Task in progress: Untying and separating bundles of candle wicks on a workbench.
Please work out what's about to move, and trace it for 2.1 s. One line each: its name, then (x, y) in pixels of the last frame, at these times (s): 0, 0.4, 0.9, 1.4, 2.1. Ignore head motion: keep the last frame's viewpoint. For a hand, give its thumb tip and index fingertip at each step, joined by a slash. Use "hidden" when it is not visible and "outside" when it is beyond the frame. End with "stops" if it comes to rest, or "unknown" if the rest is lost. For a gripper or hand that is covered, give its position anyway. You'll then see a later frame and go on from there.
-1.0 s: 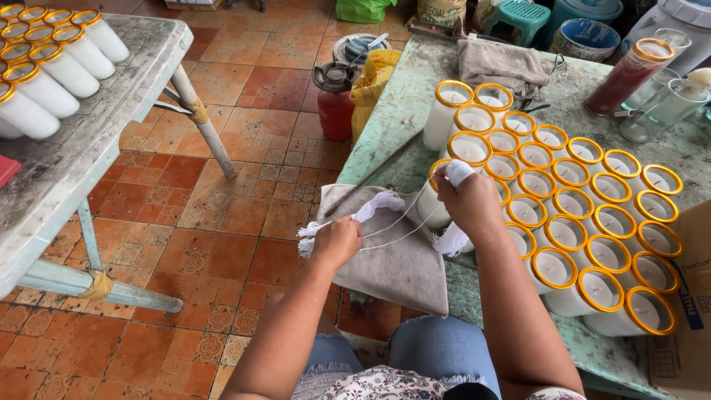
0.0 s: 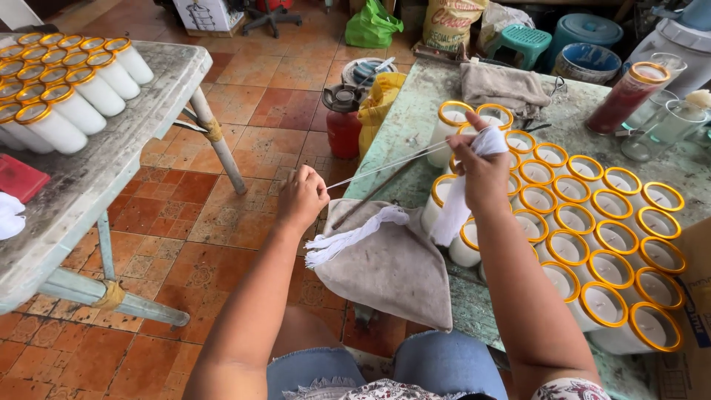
white wick bundle: (471, 176) (414, 185) (409, 197) (414, 190) (419, 197)
thin white wick string: (387, 166) (379, 192) (396, 172) stops
left hand: (321, 193)/(319, 193) (400, 159)/(402, 157) (403, 169)/(399, 169) (384, 163)/(380, 161) (395, 172)/(392, 173)
right hand: (455, 140)/(468, 116) (383, 172)/(388, 141) (398, 172)/(391, 178) (391, 173)/(391, 175) (396, 170)/(398, 172)

